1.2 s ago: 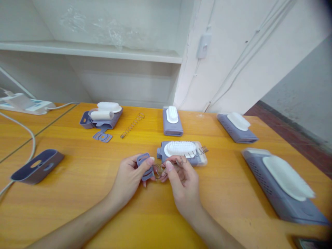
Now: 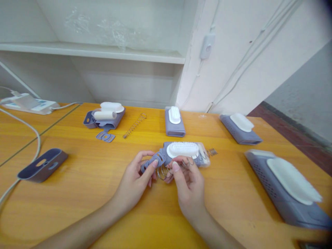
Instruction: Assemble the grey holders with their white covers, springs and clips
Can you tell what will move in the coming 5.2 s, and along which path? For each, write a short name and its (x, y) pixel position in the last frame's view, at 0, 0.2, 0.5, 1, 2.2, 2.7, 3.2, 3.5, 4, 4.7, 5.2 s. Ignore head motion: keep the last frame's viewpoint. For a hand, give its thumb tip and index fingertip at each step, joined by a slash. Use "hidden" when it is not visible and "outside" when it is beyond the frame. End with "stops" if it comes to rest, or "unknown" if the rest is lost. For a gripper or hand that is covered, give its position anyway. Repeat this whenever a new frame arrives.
grey slotted clip plate: (154, 163) (155, 163) (156, 166) (160, 167) (161, 166) (160, 164) (160, 166) (162, 169) stops
metal coil spring: (189, 162) (192, 165) (196, 166) (202, 170) (199, 182) (197, 185) (196, 182) (197, 182) (199, 180) (189, 186) (192, 183)
left hand: (158, 162)/(156, 157) (159, 164)/(156, 160) (160, 165)/(160, 162) (166, 177)/(168, 161) (159, 167)/(163, 173) (157, 164)/(160, 167) (159, 167)/(164, 160) (161, 172)/(162, 153) (159, 173)/(161, 153) (160, 168)/(158, 154) (161, 172)/(161, 154)
right hand: (175, 166)/(173, 163) (176, 166)/(174, 162) (179, 166)/(178, 161) (178, 167)/(184, 156) (172, 174)/(171, 164) (170, 174)/(168, 163) (171, 174)/(169, 163) (171, 174)/(171, 165) (173, 173)/(171, 164) (165, 177)/(166, 166) (165, 175)/(169, 167)

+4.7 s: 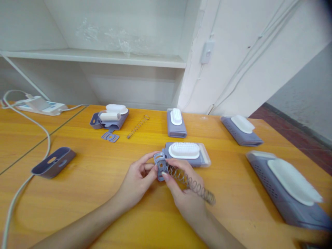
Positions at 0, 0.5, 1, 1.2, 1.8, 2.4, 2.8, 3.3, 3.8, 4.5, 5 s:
metal coil spring: (190, 183) (192, 180) (174, 157) (151, 142) (155, 160) (164, 177) (163, 159) (167, 170) (171, 156) (185, 154) (188, 149)
left hand: (162, 166)/(161, 153) (164, 169)/(164, 153) (162, 169)/(164, 154) (159, 165)/(163, 153) (162, 168)/(165, 155) (162, 172)/(166, 159) (162, 167)/(166, 157) (161, 170)/(166, 157) (159, 169)/(164, 157) (158, 166)/(162, 155) (159, 169)/(161, 162)
right hand: (167, 175)/(168, 164) (167, 173)/(171, 165) (166, 174)/(169, 169) (172, 169)/(172, 163) (168, 167)/(169, 164) (168, 165)/(169, 164) (168, 168)/(168, 162) (168, 167)/(167, 164) (167, 170)/(162, 167) (163, 173)/(161, 161) (168, 171)/(164, 163)

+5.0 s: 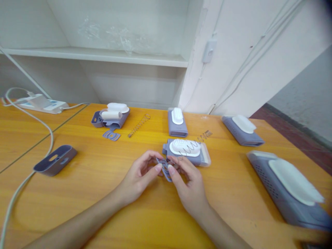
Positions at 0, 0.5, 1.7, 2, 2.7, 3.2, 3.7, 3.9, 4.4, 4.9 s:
grey slotted clip plate: (165, 168) (154, 157) (227, 221) (220, 196) (210, 161) (231, 158) (220, 147) (216, 151) (200, 153) (200, 142)
metal coil spring: (190, 147) (178, 144) (197, 182) (192, 176) (183, 167) (201, 163) (201, 164) (198, 164) (191, 165) (190, 157)
grey hollow end cap: (56, 160) (56, 160) (56, 160) (56, 160) (77, 154) (171, 175) (183, 173) (182, 176) (184, 173) (181, 170)
left hand: (161, 167)/(163, 160) (151, 152)/(153, 155) (168, 185)/(170, 182) (160, 167)/(161, 169) (93, 169)/(96, 160) (168, 185)/(183, 179) (186, 186)/(198, 183) (185, 182)/(187, 174) (185, 174)/(191, 166) (184, 173)/(183, 165)
right hand: (170, 169)/(166, 161) (181, 168)/(182, 153) (186, 175)/(188, 162) unknown

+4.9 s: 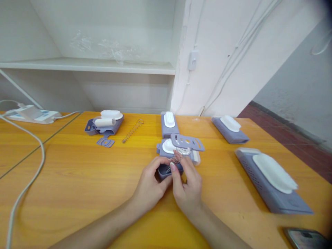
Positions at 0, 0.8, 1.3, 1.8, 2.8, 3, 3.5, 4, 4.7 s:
grey slotted clip plate: (187, 142) (187, 141) (189, 141) (188, 152) (181, 148) (180, 148) (180, 145) (167, 115) (156, 120)
metal coil spring: (178, 158) (179, 156) (179, 156) (177, 161) (174, 160) (174, 160) (176, 157) (164, 138) (141, 129)
grey hollow end cap: (169, 170) (169, 171) (168, 169) (167, 169) (168, 169) (167, 169) (169, 171) (161, 160) (125, 143)
left hand: (174, 173)/(173, 166) (173, 177)/(171, 164) (172, 175)/(168, 163) (171, 174)/(168, 162) (170, 173)/(168, 162) (171, 173)/(167, 162) (169, 174)/(167, 163) (164, 162)/(159, 150) (119, 134)/(120, 135)
right hand: (174, 167)/(171, 156) (176, 166)/(174, 156) (176, 165)/(175, 154) (172, 165)/(173, 158) (172, 165)/(170, 161) (171, 165)/(170, 161) (172, 165)/(171, 158) (186, 165)/(189, 148) (196, 151)/(202, 144)

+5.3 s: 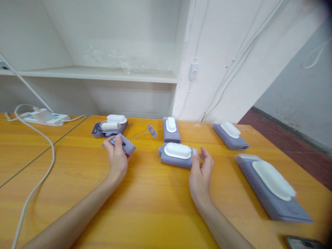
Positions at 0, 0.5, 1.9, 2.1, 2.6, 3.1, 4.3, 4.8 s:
grey slotted clip plate: (152, 131) (153, 132) hidden (161, 149) hidden hidden hidden hidden
metal coil spring: (139, 136) (139, 136) hidden (148, 149) (149, 148) (149, 147) (149, 151) (151, 153)
grey hollow end cap: (124, 145) (123, 142) hidden (129, 148) (133, 147) (134, 147) (134, 148) (139, 151)
right hand: (196, 156)/(201, 149) (196, 155)/(199, 149) (196, 151)/(196, 145) (193, 152)/(194, 146) (193, 149)/(189, 145) stops

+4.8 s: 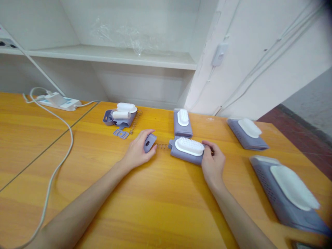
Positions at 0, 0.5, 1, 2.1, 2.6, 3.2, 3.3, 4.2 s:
grey hollow end cap: (150, 143) (152, 144) (162, 150) (160, 149) (161, 150) (160, 149) (160, 148) (164, 151)
left hand: (155, 147)/(156, 132) (158, 149)/(159, 135) (165, 159)/(168, 139) (171, 167)/(165, 139) (166, 152)/(163, 139) (165, 150)/(163, 139) (165, 150)/(163, 139) (174, 163)/(162, 134)

